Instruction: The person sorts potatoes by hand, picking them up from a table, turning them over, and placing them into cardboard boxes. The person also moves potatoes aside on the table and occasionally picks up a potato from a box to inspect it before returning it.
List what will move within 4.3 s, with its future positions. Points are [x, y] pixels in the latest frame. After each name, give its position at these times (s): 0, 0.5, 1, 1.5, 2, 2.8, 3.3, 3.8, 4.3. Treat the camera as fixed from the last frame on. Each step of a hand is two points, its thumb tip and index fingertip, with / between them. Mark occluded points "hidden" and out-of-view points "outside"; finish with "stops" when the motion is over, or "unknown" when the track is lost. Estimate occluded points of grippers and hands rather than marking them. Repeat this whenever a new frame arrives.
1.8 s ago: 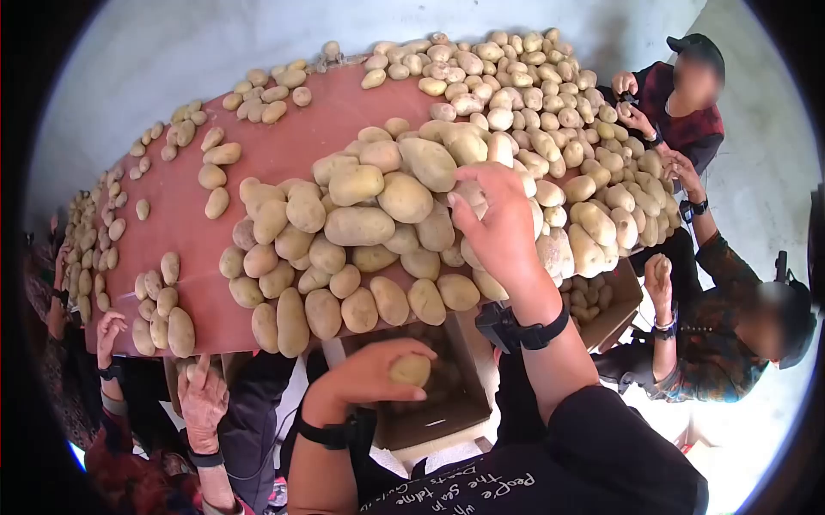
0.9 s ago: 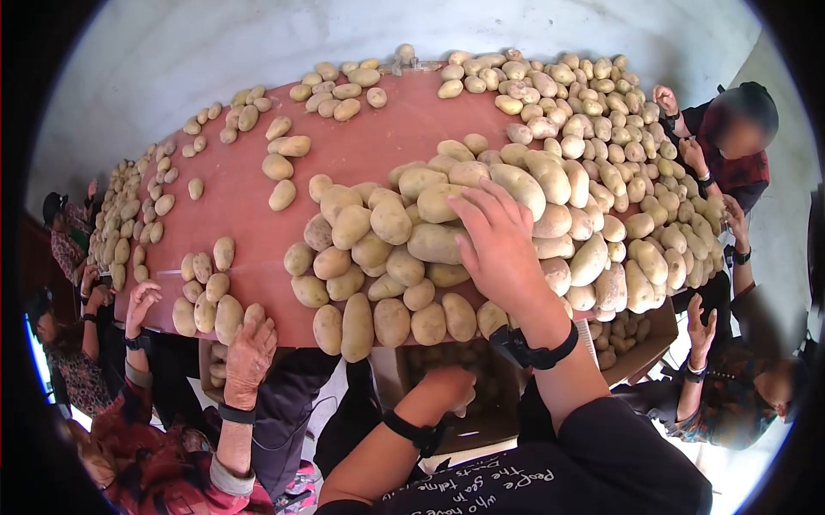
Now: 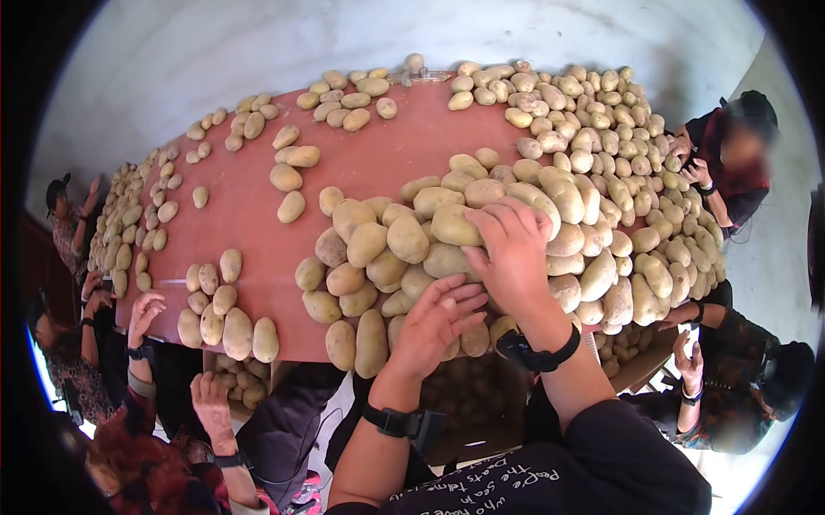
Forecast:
large oval yellow potato: [456, 225] [398, 327] [364, 375] [371, 373] [418, 426] [456, 397] [460, 420] hidden hidden
pale oval potato: hidden hidden [406, 234] [460, 382] [479, 416] hidden hidden hidden hidden
left hand: [450, 298]/[464, 277] [359, 321]/[397, 299] [319, 349]/[371, 348] [331, 357]/[375, 333] [405, 411]/[442, 387] [408, 360]/[425, 340] [359, 292]/[339, 269] [376, 264]/[340, 238] [363, 266]/[336, 246]
right hand: [472, 250]/[475, 214] [433, 332]/[435, 307] [408, 261]/[397, 223] [476, 400]/[447, 350] [479, 432]/[466, 415] [473, 414]/[430, 369] [459, 431]/[446, 415] [444, 429]/[433, 414] [437, 430]/[423, 412]

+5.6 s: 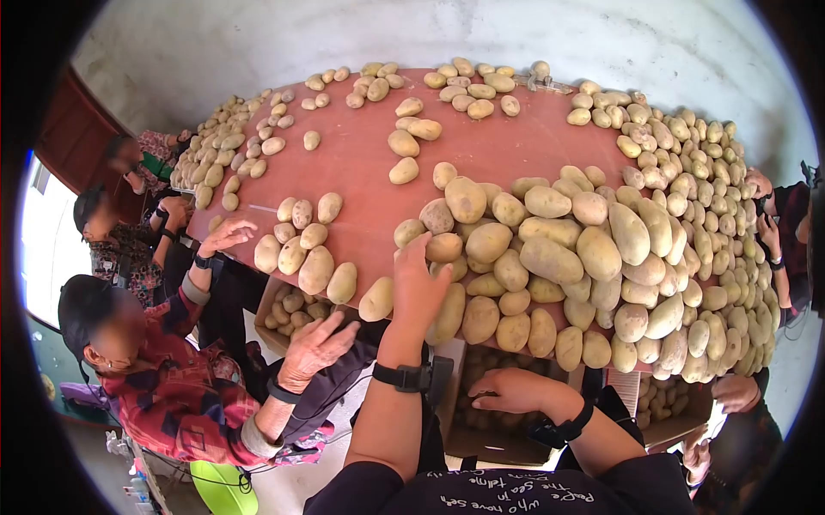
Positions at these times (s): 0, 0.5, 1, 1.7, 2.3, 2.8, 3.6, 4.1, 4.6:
small orange-tan potato: [443, 247] [441, 253] [503, 385] hidden hidden hidden hidden hidden hidden
dusty brown round potato: [437, 215] [437, 215] [437, 215] [437, 215] [435, 220] [435, 220] [511, 374] hidden hidden
left hand: [447, 269]/[428, 234] [450, 267]/[424, 248] [492, 361]/[499, 332] [438, 251]/[419, 223] [440, 247]/[423, 211] [443, 235]/[426, 219] [506, 368]/[518, 334] [525, 297]/[498, 266] [521, 286]/[496, 267]
right hand: [475, 407]/[472, 396] [478, 404]/[474, 390] [510, 370]/[486, 365] [495, 414]/[498, 410] [491, 400]/[493, 387] [492, 402]/[492, 387] [527, 339]/[492, 355] [493, 420]/[499, 420] [498, 414]/[494, 400]

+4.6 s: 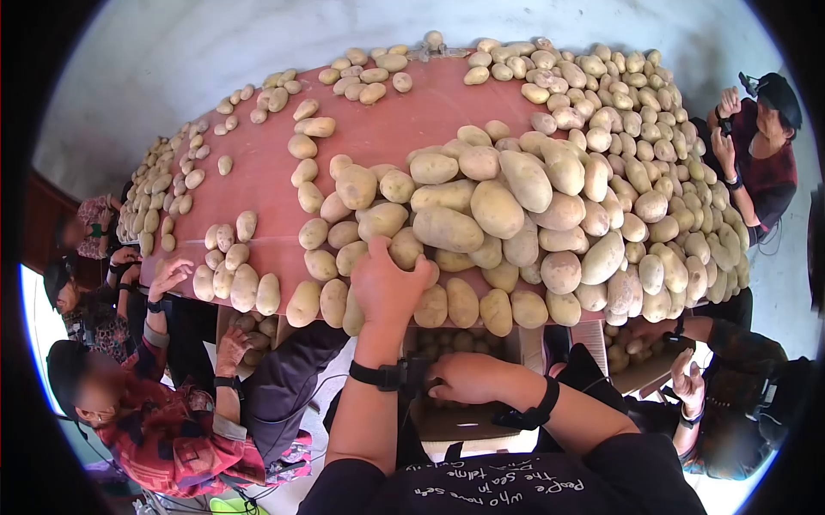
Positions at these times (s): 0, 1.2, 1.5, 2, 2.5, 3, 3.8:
oval olive-yellow potato: [406, 247] [425, 371] [446, 396] hidden hidden hidden hidden
small round tan potato: [421, 275] [421, 275] [421, 275] [417, 275] [409, 306] [420, 355] hidden
long greyish-yellow potato: [447, 229] [447, 229] [447, 229] [447, 229] [447, 229] [447, 229] [437, 277]
left hand: [421, 259]/[390, 246] [401, 290]/[386, 267] [424, 293]/[408, 268] [424, 291]/[408, 271] [405, 321]/[403, 295] [391, 319]/[389, 296] [448, 305]/[425, 230]
right hand: [435, 394]/[432, 380] [433, 386]/[407, 372] [443, 398]/[430, 398] [447, 374]/[441, 370] [438, 332]/[419, 344] [430, 358]/[407, 341] [436, 381]/[429, 377]

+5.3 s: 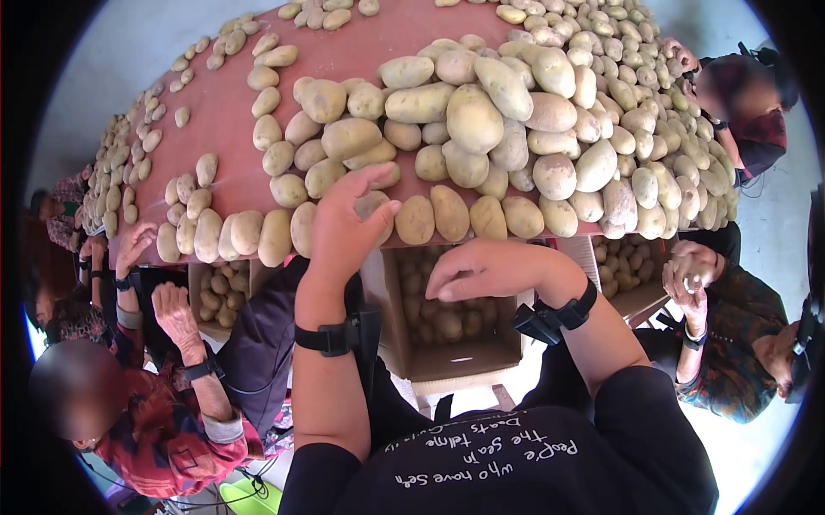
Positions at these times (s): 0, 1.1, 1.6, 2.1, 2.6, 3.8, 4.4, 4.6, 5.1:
large elongated pale potato: [504, 88] [510, 83] [408, 157] [386, 178] [381, 181] hidden hidden hidden hidden
pinkish oval potato: [550, 112] [550, 112] [550, 112] [548, 110] [549, 115] [484, 248] [467, 298] [462, 309] hidden
oblong yellow potato: hidden hidden hidden hidden hidden [563, 64] [564, 70] [575, 72] [493, 201]
left hand: [397, 207]/[390, 167] [466, 183]/[466, 124] [367, 156]/[418, 128] [333, 172]/[397, 138] [329, 172]/[396, 137] [456, 226]/[498, 228] [483, 299]/[486, 301] [482, 302]/[485, 304] [433, 218]/[497, 249]
right hand: [445, 296]/[435, 297] [521, 114]/[539, 75] [462, 186]/[453, 156] [549, 140]/[580, 99] [547, 138]/[571, 104] [543, 130]/[544, 105] [556, 105]/[550, 90] [573, 108]/[567, 101] [523, 216]/[523, 224]

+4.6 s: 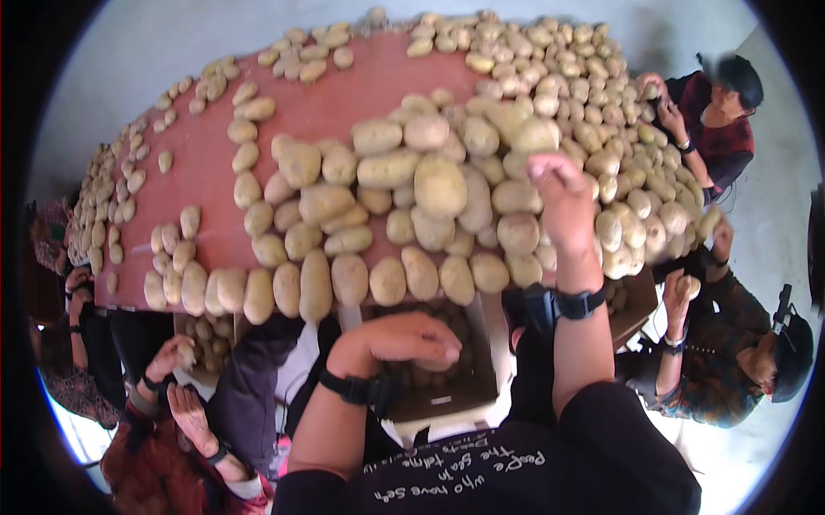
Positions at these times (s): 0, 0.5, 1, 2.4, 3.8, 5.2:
oblong yellow potato: [535, 136] [451, 282] [437, 364] hidden hidden hidden
medium tan potato: [517, 197] [517, 197] [515, 198] [446, 338] hidden hidden
large plump yellow potato: [440, 187] [440, 187] [440, 187] [440, 187] [491, 169] [507, 185]
greyish oval potato: [434, 229] [434, 229] [434, 229] [434, 229] [434, 229] [434, 248]
left hand: [451, 356]/[456, 355] [402, 290]/[463, 310] [444, 349]/[457, 350] [452, 332]/[474, 333] [418, 278]/[417, 246] [393, 231]/[445, 231]
right hand: [533, 170]/[528, 164] [482, 285]/[481, 295] [523, 203]/[537, 181] [499, 223]/[494, 210] [483, 204]/[511, 148] [442, 285]/[428, 215]

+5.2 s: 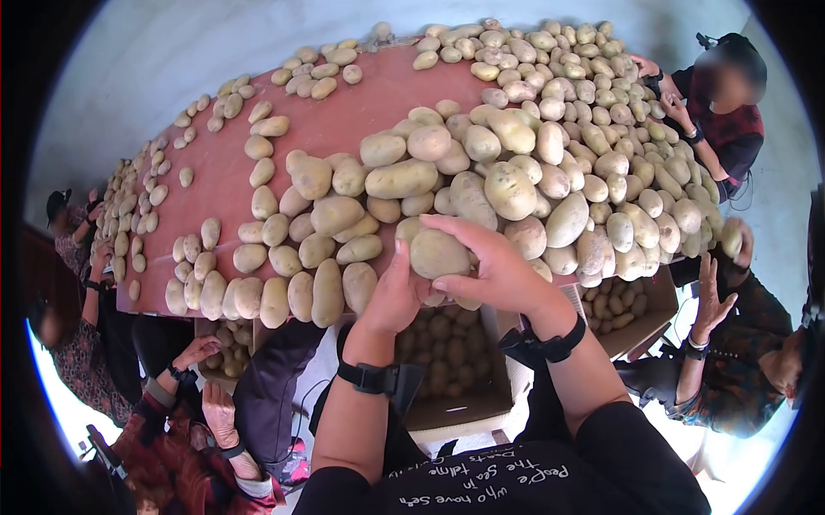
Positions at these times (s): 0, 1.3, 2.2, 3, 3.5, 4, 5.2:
greyish oval potato: [438, 254] [414, 234] [423, 230] [446, 353] hidden hidden hidden
large tan potato: [338, 214] [338, 214] [338, 214] [338, 214] [338, 214] [340, 215] [410, 276]
left hand: [395, 237]/[448, 236] [413, 255]/[390, 215] [406, 243]/[391, 214] [309, 244]/[305, 233] [337, 242]/[309, 211] [342, 235]/[323, 199] [338, 255]/[350, 254]
right hand: [441, 288]/[425, 220] [427, 239]/[426, 222] [427, 251]/[409, 208] [442, 355]/[425, 339] [413, 339]/[410, 327] [403, 318]/[401, 306] [399, 306]/[382, 245]

